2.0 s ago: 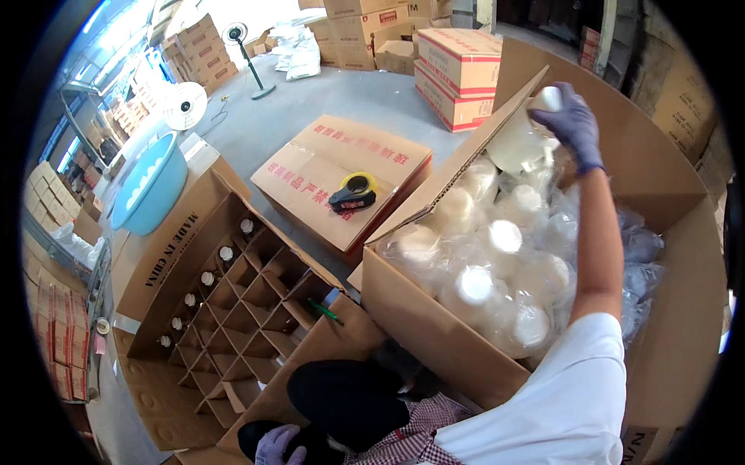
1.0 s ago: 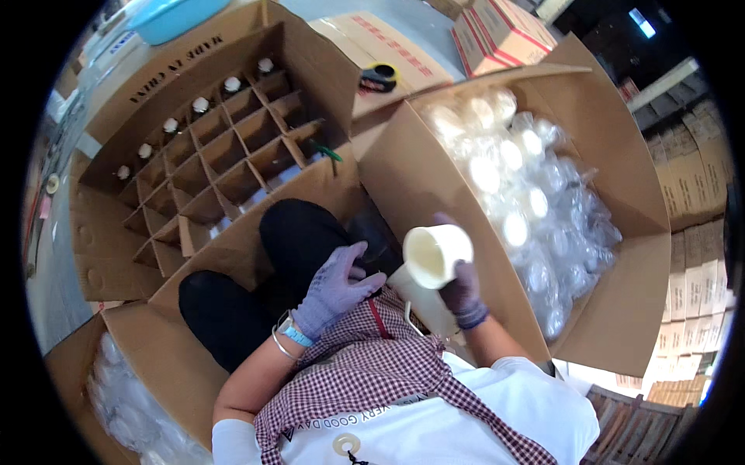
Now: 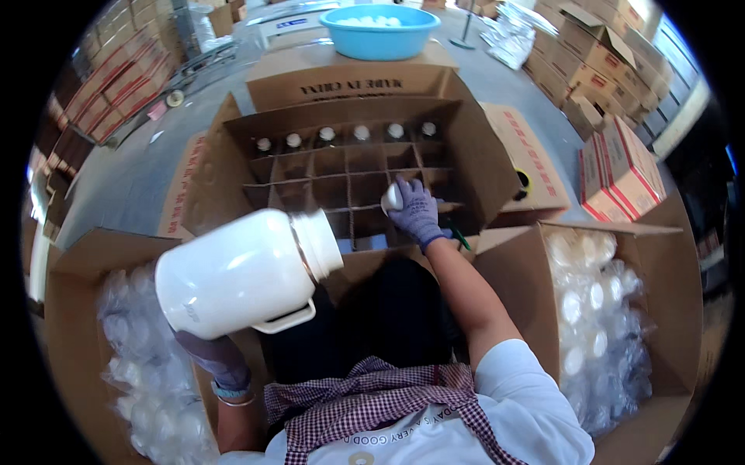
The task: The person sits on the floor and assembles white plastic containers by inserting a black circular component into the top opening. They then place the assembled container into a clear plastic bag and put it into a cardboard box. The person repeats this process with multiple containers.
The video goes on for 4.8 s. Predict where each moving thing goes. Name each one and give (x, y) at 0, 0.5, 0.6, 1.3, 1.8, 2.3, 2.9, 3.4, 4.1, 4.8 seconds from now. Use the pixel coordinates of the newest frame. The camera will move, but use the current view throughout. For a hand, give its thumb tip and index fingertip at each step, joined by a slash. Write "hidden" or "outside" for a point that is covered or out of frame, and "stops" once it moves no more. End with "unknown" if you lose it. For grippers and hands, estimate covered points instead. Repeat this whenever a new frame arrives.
white thermos flask shell: (242, 274) (306, 281) (308, 287) (399, 222) (368, 263) (355, 244) (377, 305) (337, 326) (280, 376) (284, 346)
white flask base with black plug: (166, 296) (233, 291) (238, 291) (269, 225) (285, 244) stops
silver glass flask liner: (264, 148) (264, 148) (264, 148) (264, 148) (255, 141) (245, 134) (313, 378) (323, 365) (338, 346) (310, 302)
left hand: (195, 325)/(183, 304) (245, 301)/(247, 286) (243, 299)/(252, 284) (290, 244)/(273, 236) (271, 152)/(248, 147) (242, 130)/(228, 120) (309, 362)/(287, 315) (305, 369)/(293, 339) (259, 367)/(258, 335) (257, 358)/(254, 322)
right hand: (387, 210)/(402, 178) (364, 293)/(363, 248) (385, 313)/(367, 258) (448, 246)/(470, 218) (421, 251)/(439, 226) (419, 239)/(425, 216) (432, 261)/(424, 244) (399, 284)/(386, 281) (354, 410)/(376, 335) (332, 430)/(281, 400)

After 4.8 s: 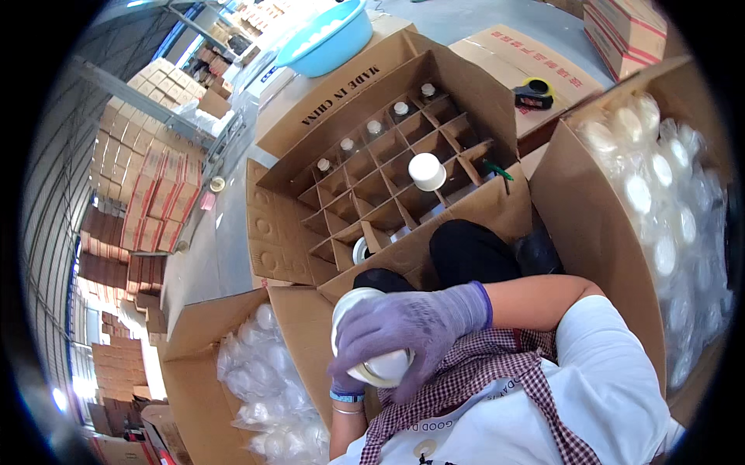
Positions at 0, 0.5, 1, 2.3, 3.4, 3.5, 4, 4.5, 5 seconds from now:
white thermos flask shell: (367, 334) (339, 300) (365, 316) (434, 296) (424, 323) stops
white cup lid: (426, 172) (383, 200) (439, 306) hidden (448, 340) stops
white flask base with black plug: (362, 250) (362, 250) (362, 250) (366, 239) (360, 256) (349, 258) (381, 259) (364, 269) (366, 254)
silver glass flask liner: (378, 288) (366, 273) (327, 331) (395, 283) hidden hidden hidden hidden hidden
left hand: (352, 352)/(349, 324) (309, 338)/(321, 316) (352, 370)/(325, 360) (373, 233)/(368, 233) (335, 280)/(355, 251) (324, 289)/(349, 254) (422, 299)/(397, 267) (397, 293)/(326, 250) (407, 295)/(356, 252)
right hand: (399, 396)/(339, 372) (409, 215)/(389, 171) (421, 270)/(426, 311) (438, 281)/(421, 259) (378, 263)/(375, 208) (372, 273)/(365, 213) (387, 271)/(375, 238) (376, 266)/(367, 237) (378, 252)/(374, 223)

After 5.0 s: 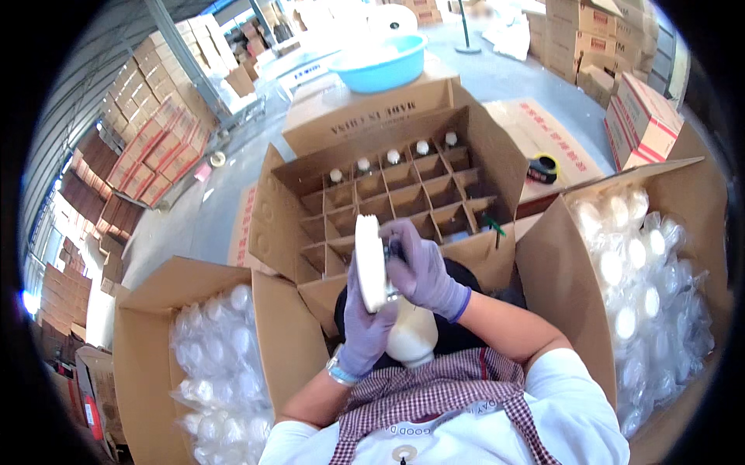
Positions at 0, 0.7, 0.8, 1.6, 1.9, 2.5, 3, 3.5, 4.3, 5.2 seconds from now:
white thermos flask shell: (411, 332) (404, 320) (403, 321) (404, 319) (405, 321) (400, 324) (398, 371) (420, 367) (427, 370) (416, 351)
white flask base with black plug: (371, 263) (389, 276) (387, 279) (389, 269) (389, 271) (386, 283) (390, 376) (426, 357) (420, 368) (450, 325)
left hand: (405, 306)/(365, 258) (371, 292)/(387, 283) (363, 298)/(388, 290) (380, 282)/(385, 277) (381, 285)/(386, 280) (366, 292)/(372, 280) (406, 294)/(430, 292) (399, 363)/(411, 319) (393, 376)/(408, 328) (398, 343)/(394, 325)
right hand: (384, 264)/(386, 238) (407, 285)/(396, 279) (409, 287)/(398, 286) (408, 276)/(402, 273) (408, 279)/(402, 276) (427, 270)/(409, 268) (411, 403)/(359, 390) (453, 389)/(398, 349) (448, 392)/(398, 346) (449, 364)/(432, 307)

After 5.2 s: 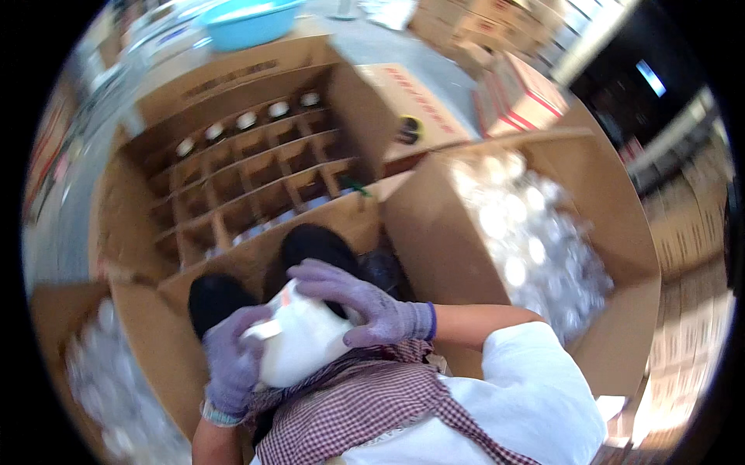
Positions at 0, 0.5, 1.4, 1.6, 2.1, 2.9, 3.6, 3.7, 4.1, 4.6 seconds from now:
white thermos flask shell: (297, 337) (265, 336) (261, 312) (269, 312) (288, 313) (292, 327) (286, 326) (289, 326) (327, 300) (581, 177)
white cup lid: hidden (243, 281) (242, 279) (244, 276) (249, 272) (254, 267) (255, 266) (259, 260) (372, 248) (617, 207)
clear plastic bag: hidden (543, 193) (463, 151) (216, 125) (204, 211) (251, 264) (276, 312) (284, 316) (340, 287) (590, 183)
left hand: (277, 337)/(266, 315) (310, 362)/(284, 355) (380, 360)/(346, 252) (333, 275)/(292, 230) (165, 227)/(175, 206) (257, 328)/(246, 325) (294, 406)/(292, 397) (295, 403)/(297, 390) (317, 380)/(313, 362) (367, 303)/(369, 268)
right hand: (342, 349)/(304, 288) (510, 166)/(512, 174) outside (186, 86)/(228, 31) (241, 177)/(239, 172) (329, 313)/(318, 304) (312, 334)/(324, 322) (268, 312)/(292, 290) (369, 302)/(359, 294) (578, 207)/(571, 205)

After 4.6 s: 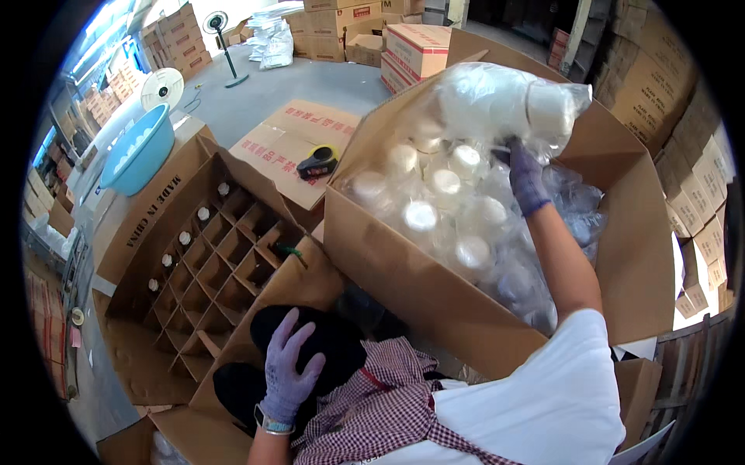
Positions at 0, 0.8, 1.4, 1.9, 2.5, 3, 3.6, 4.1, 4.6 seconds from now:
white thermos flask shell: (495, 105) (446, 152) hidden hidden hidden hidden hidden hidden hidden
white cup lid: (551, 110) (451, 125) hidden hidden hidden hidden hidden hidden hidden
clear plastic bag: (506, 105) (445, 145) hidden hidden hidden hidden hidden hidden hidden
white thermos flask shell: hidden (399, 139) (399, 139) (438, 157) (261, 309) (211, 396) (220, 393) (238, 394) (203, 246)
white cup lid: (427, 137) (427, 137) (445, 107) (433, 151) (507, 227) (198, 291) (200, 302) stops
white flask base with black plug: hidden hidden hidden hidden (309, 316) (177, 452) (163, 435) (183, 420) (191, 347)
left hand: (323, 358)/(310, 327) (250, 417)/(240, 405) (256, 404)/(247, 391) (261, 399)/(251, 386) (287, 366)/(301, 324) (193, 453)/(188, 435) (192, 436)/(193, 423) (189, 425)/(195, 410) (224, 353)/(210, 346)
right hand: (508, 138)/(501, 140) (437, 142)/(439, 134) (440, 114)/(446, 88) (436, 120)/(456, 90) (538, 287)/(453, 207) (206, 295)/(189, 264) (241, 382)/(207, 351) (271, 381)/(247, 397) (261, 270)/(279, 226)

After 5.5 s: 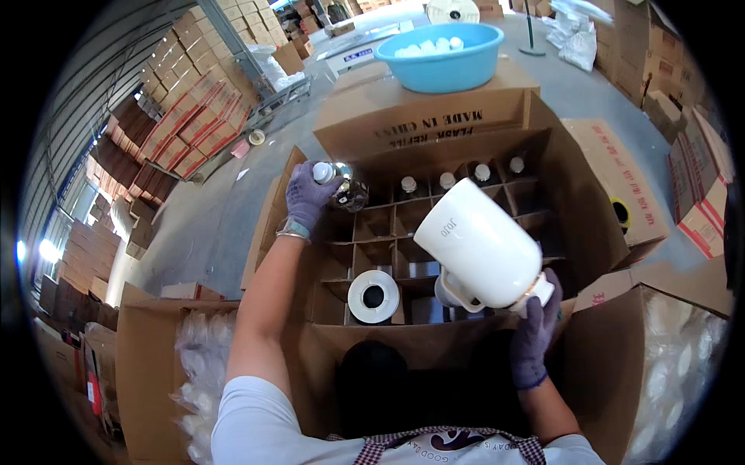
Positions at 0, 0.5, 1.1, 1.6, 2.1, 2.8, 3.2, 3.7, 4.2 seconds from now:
white thermos flask shell: (482, 246) (470, 361) (421, 405) (364, 447) (363, 445) (339, 369) (329, 354) (346, 360) (340, 394)
white cup lid: (448, 291) (448, 291) (448, 291) (448, 291) (448, 291) (448, 291) (436, 304) (416, 325) (425, 390)
silver glass flask liner: (343, 188) (365, 426) (377, 435) (388, 443) (389, 438) (354, 361) (357, 329) (408, 333) hidden
left hand: (340, 180)/(319, 166) (377, 420)/(353, 337) (389, 425)/(375, 395) (379, 420)/(377, 379) (367, 425)/(371, 389) (288, 388)/(306, 365) (282, 383)/(295, 362) (299, 392)/(307, 359) (289, 409)/(297, 375)
right hand: (538, 300)/(546, 273) (561, 339)/(545, 297) (478, 368)/(473, 349) outside outside (392, 347)/(376, 325) (467, 286)/(470, 281) (412, 346)/(431, 299) (446, 397)/(431, 387)

